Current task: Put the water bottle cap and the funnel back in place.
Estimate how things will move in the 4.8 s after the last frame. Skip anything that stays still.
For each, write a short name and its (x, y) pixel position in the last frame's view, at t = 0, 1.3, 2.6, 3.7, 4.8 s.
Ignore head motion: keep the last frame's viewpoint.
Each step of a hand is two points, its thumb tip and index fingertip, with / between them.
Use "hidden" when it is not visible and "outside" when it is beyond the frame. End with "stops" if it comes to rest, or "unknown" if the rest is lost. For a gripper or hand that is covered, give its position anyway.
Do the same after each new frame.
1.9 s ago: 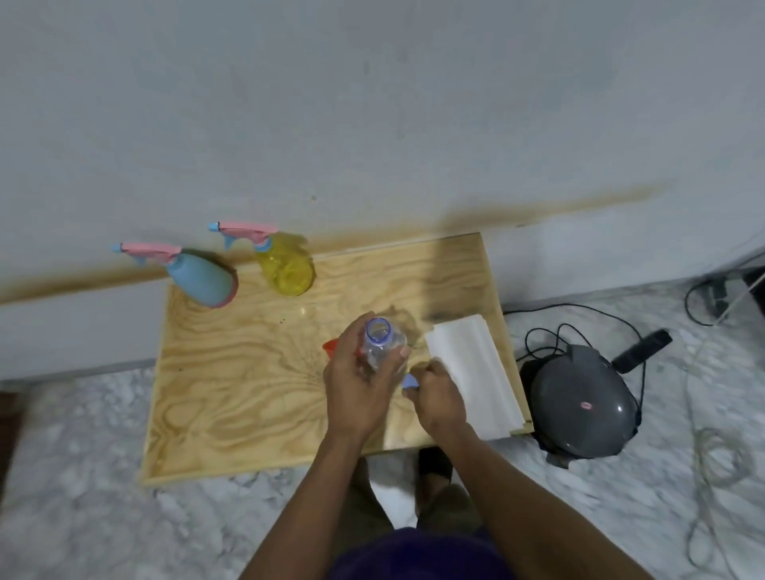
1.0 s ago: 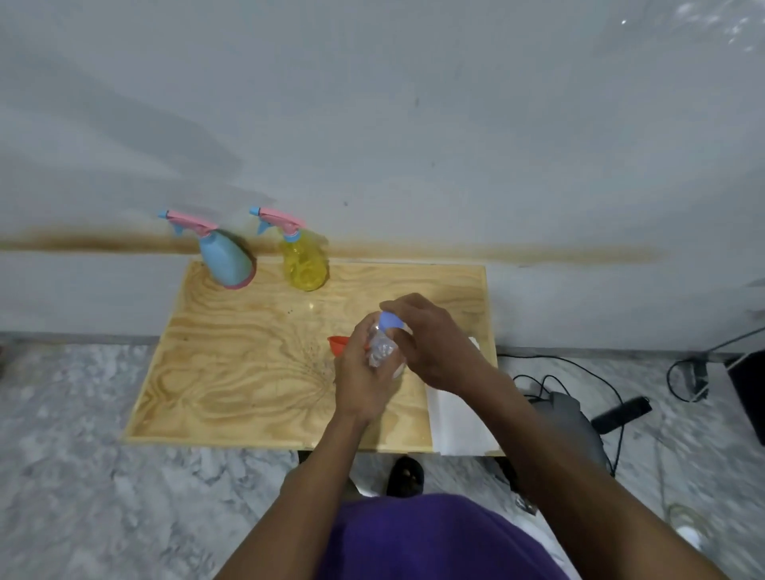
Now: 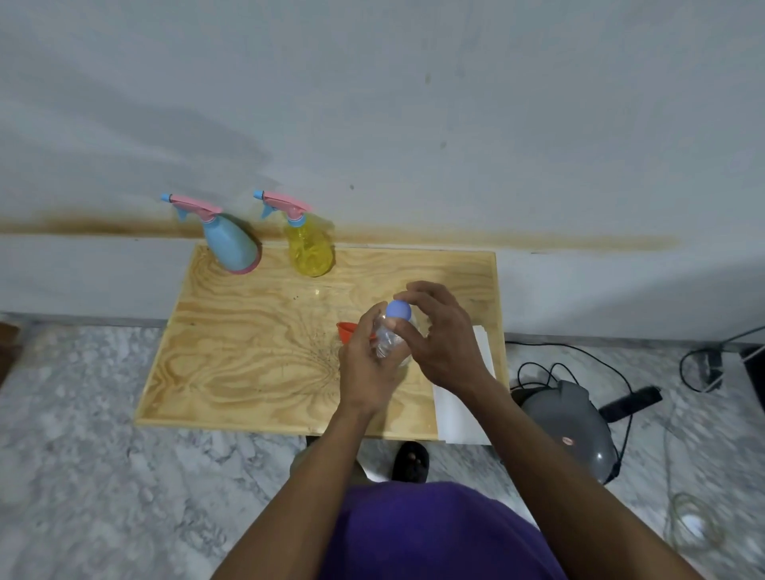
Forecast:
clear plastic water bottle: (390, 335) (392, 336) (435, 275) (449, 227) (452, 227)
blue bottle cap: (398, 311) (397, 311) (462, 228) (465, 189) (464, 188)
red funnel: (347, 331) (355, 337) (374, 276) (406, 262) (400, 263)
left hand: (410, 340)/(386, 304) (363, 360)/(353, 360) (364, 263)/(352, 253) (406, 253)/(401, 241) (369, 330)/(369, 311)
right hand: (389, 320)/(396, 302) (388, 320)/(407, 305) (449, 236)/(461, 222) (452, 194)/(470, 181) (444, 322)/(452, 301)

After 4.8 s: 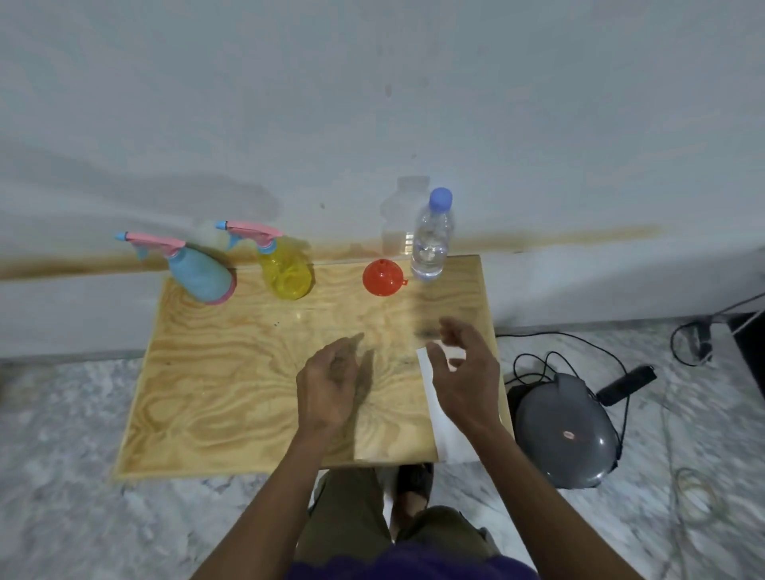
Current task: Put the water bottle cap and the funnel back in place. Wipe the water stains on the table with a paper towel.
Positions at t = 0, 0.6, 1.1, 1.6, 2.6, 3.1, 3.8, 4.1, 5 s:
white paper towel: (452, 419) (452, 419) (452, 395) (454, 405) (300, 356) (303, 346) (282, 338) (236, 326) (209, 372)
left hand: (354, 359)/(353, 339) (383, 411)/(373, 389) (381, 413)/(370, 389) (381, 412)/(371, 387) (204, 415)/(202, 397) (182, 415)/(178, 399) (180, 415)/(176, 399) (179, 417)/(176, 400) (158, 427)/(151, 402)
right hand: (432, 344)/(439, 322) (433, 400)/(447, 392) (480, 384)/(477, 389) (479, 380)/(478, 380) (311, 367)/(318, 340) (320, 361)/(338, 338) (297, 347)/(314, 324) (254, 340)/(265, 313) (232, 384)/(241, 354)

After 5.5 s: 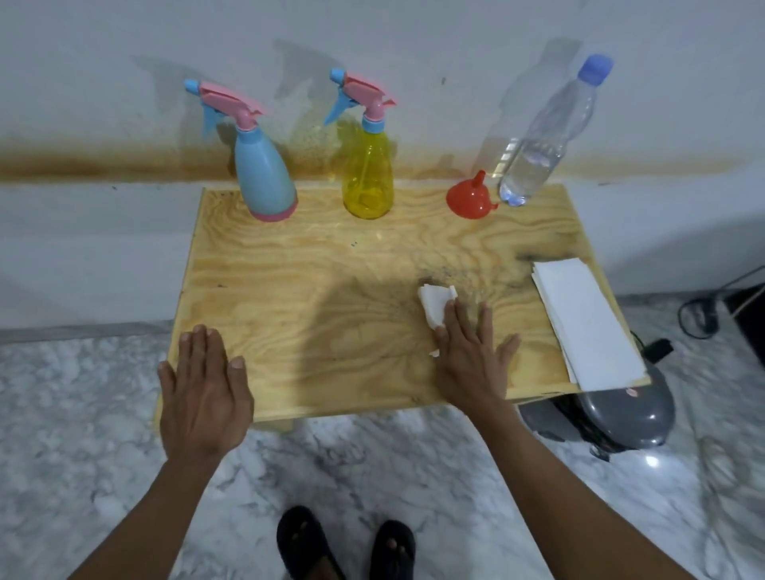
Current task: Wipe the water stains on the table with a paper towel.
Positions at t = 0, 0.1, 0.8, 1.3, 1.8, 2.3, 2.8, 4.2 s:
white paper towel: (438, 306) (441, 317) (258, 314) (314, 352) (442, 351) (543, 419) outside outside
left hand: (233, 357)/(206, 337) (232, 358)/(206, 336) (201, 364)/(195, 335) (243, 375)/(221, 342) (275, 389)/(241, 358) (387, 383)/(355, 335) (670, 448)/(619, 381) outside
right hand: (444, 336)/(454, 297) (448, 343)/(458, 308) (264, 342)/(268, 303) (330, 388)/(334, 352) (452, 381)/(458, 345) (583, 422)/(563, 426) outside outside

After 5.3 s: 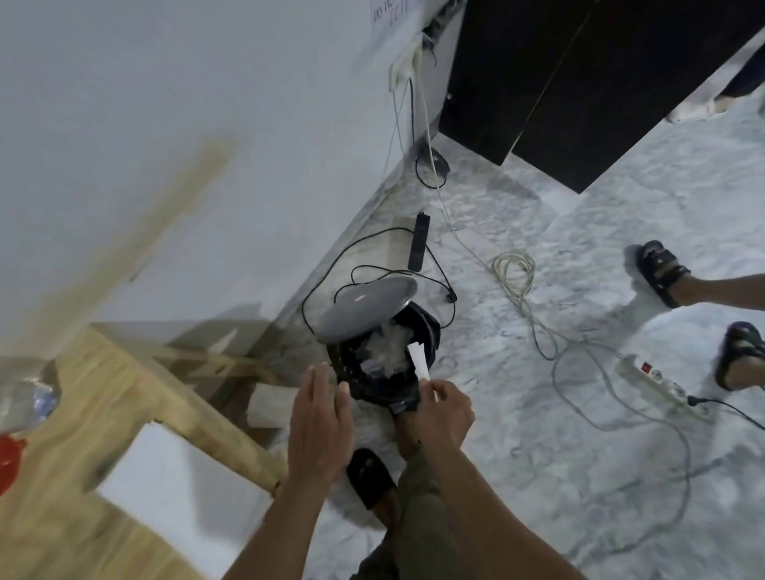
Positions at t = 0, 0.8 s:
left hand: (341, 384)/(324, 361) (345, 359)/(325, 339)
right hand: (430, 379)/(427, 387) (415, 345)/(434, 338)

